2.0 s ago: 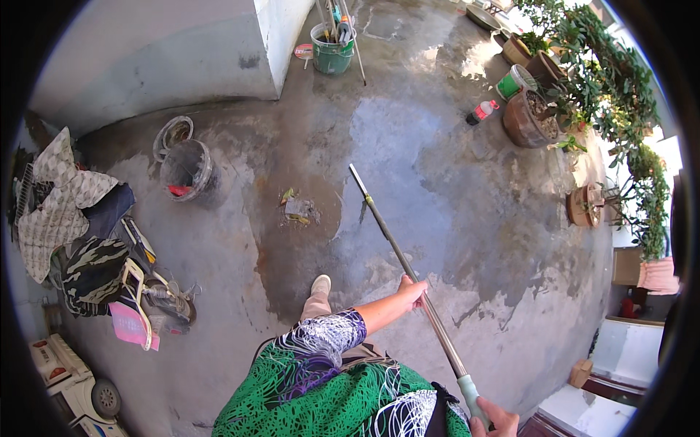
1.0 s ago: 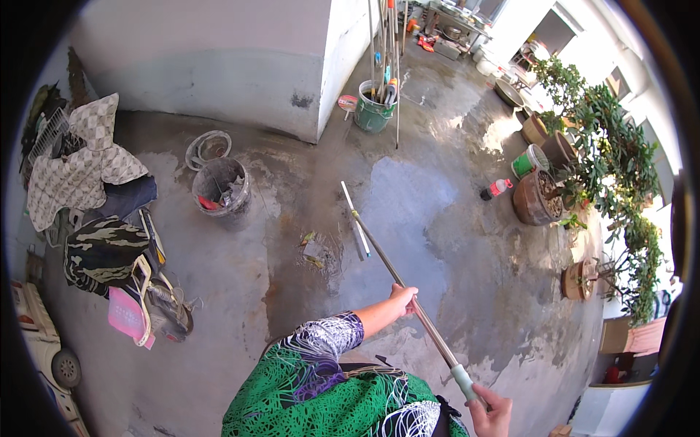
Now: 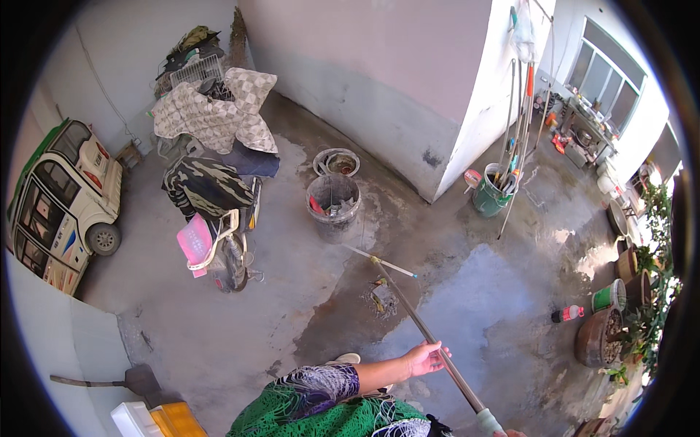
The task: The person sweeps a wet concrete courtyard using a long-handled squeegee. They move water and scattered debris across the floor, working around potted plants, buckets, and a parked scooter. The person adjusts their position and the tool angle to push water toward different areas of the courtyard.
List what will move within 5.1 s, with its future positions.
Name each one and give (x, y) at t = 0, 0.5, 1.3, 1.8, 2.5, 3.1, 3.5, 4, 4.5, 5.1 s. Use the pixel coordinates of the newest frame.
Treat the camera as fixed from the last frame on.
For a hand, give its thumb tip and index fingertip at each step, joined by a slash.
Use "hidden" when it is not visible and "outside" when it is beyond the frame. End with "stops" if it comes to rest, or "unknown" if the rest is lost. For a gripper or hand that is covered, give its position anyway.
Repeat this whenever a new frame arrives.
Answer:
long-handled metal squeegee: (424, 330) (397, 351) (381, 344) (373, 271) (353, 179) (350, 131) (329, 122) (322, 109) (322, 82) (334, 68)
left hand: (440, 340)/(438, 343) (380, 345)/(389, 351) (402, 366)/(401, 370) (406, 315)/(406, 314) (318, 225)/(324, 225) (265, 164)/(271, 164) (241, 152)/(247, 151) (224, 137)/(227, 140) (198, 65)/(192, 67) (242, 52)/(240, 53)
right hand: outside/(500, 436) (466, 422)/(464, 411) outside (462, 425)/(461, 420) (408, 285)/(414, 283) (384, 164)/(389, 161) (355, 144)/(359, 136) (349, 123)/(352, 120) (349, 81)/(351, 81) (371, 58)/(370, 54)

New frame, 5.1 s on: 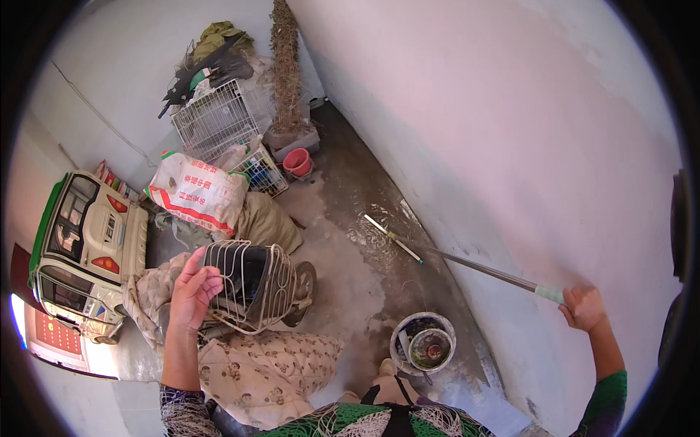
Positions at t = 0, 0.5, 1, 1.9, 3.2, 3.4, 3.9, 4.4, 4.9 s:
long-handled metal squeegee: (476, 265) (459, 257) (451, 258) (425, 247) (321, 97) (317, 93) stops
left hand: (204, 270)/(205, 250) (307, 279)/(314, 268) (312, 272)/(315, 270) (346, 214)/(350, 214) (247, 172)/(250, 174) (246, 163)/(249, 164) (242, 137)/(246, 139) unknown
right hand: (564, 309)/(569, 295) (568, 310)/(572, 298) (572, 326)/(577, 310) (542, 327)/(542, 313) (340, 121)/(343, 121) (327, 112)/(331, 114) (311, 114)/(314, 115) (311, 118)/(316, 116) (318, 116)/(324, 112)

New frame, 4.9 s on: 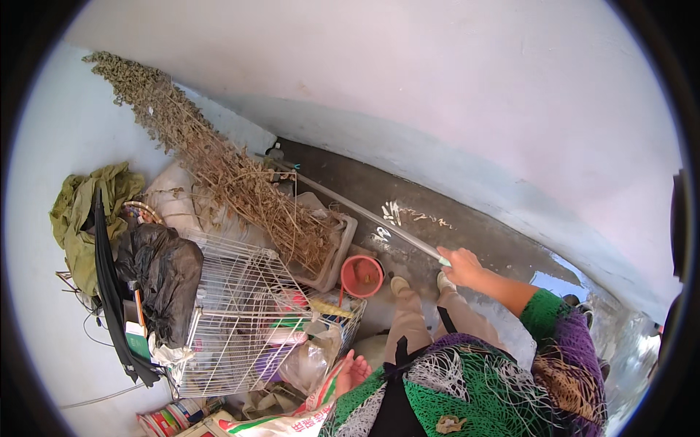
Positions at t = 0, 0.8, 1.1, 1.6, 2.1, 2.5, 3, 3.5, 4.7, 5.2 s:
long-handled metal squeegee: (366, 214) (382, 188) (386, 202) (376, 186) (407, 209) (444, 233) (454, 265) (416, 264) (399, 249) (419, 278)
clear plastic bottle with green label: (273, 155) (286, 158) (291, 163) (305, 162) (320, 173) (334, 189) (333, 196) (333, 201) (361, 220) (370, 235)
left hand: (350, 359)/(351, 351) (346, 356)/(348, 349) (347, 358)/(349, 350) (346, 354)/(348, 346) (355, 354)/(355, 346) (363, 351)/(364, 343) (361, 329)/(364, 320) (351, 321)/(355, 312) (350, 337)/(352, 330) (352, 335)/(354, 327)
right hand: (447, 269)/(442, 250) (464, 230)/(452, 210) (481, 258)/(469, 235) (434, 213)/(427, 199) (502, 256)/(489, 232) (538, 285)/(528, 261) (560, 348)/(557, 324) (496, 374)/(499, 352) (460, 317)/(460, 300) (479, 362)/(482, 344)

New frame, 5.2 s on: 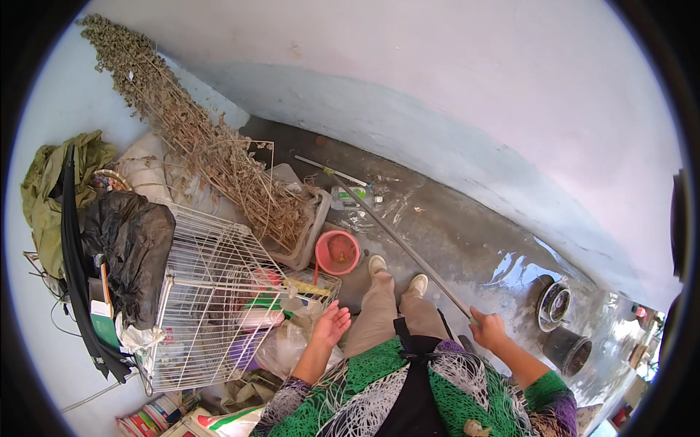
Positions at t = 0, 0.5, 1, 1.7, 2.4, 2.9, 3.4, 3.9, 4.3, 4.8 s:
long-handled metal squeegee: (402, 244) (377, 217) (344, 174) (367, 191) (401, 213) (426, 226) (445, 252) (458, 267) (470, 282) (479, 301)
clear plastic bottle with green label: (352, 198) (373, 186) (373, 186) (373, 186) (373, 186) (373, 186) (399, 190) (415, 206) (424, 216) (433, 238)
left hand: (335, 308)/(336, 301) (342, 315)/(342, 307) (325, 317)/(328, 310) (326, 310)/(328, 304) (337, 312)/(338, 305) (340, 313)/(341, 307) (346, 314)/(347, 307) (353, 310)/(353, 304) (360, 311)/(360, 304) (371, 309)/(371, 303)
right hand: (472, 328)/(473, 309) (449, 294)/(447, 277) (395, 226)/(394, 218) (418, 254)/(419, 240) (470, 289)/(467, 265) (504, 297)/(498, 270) (510, 332)/(508, 307) (523, 363)/(523, 332) (533, 376)/(534, 346) (541, 399)/(545, 368)

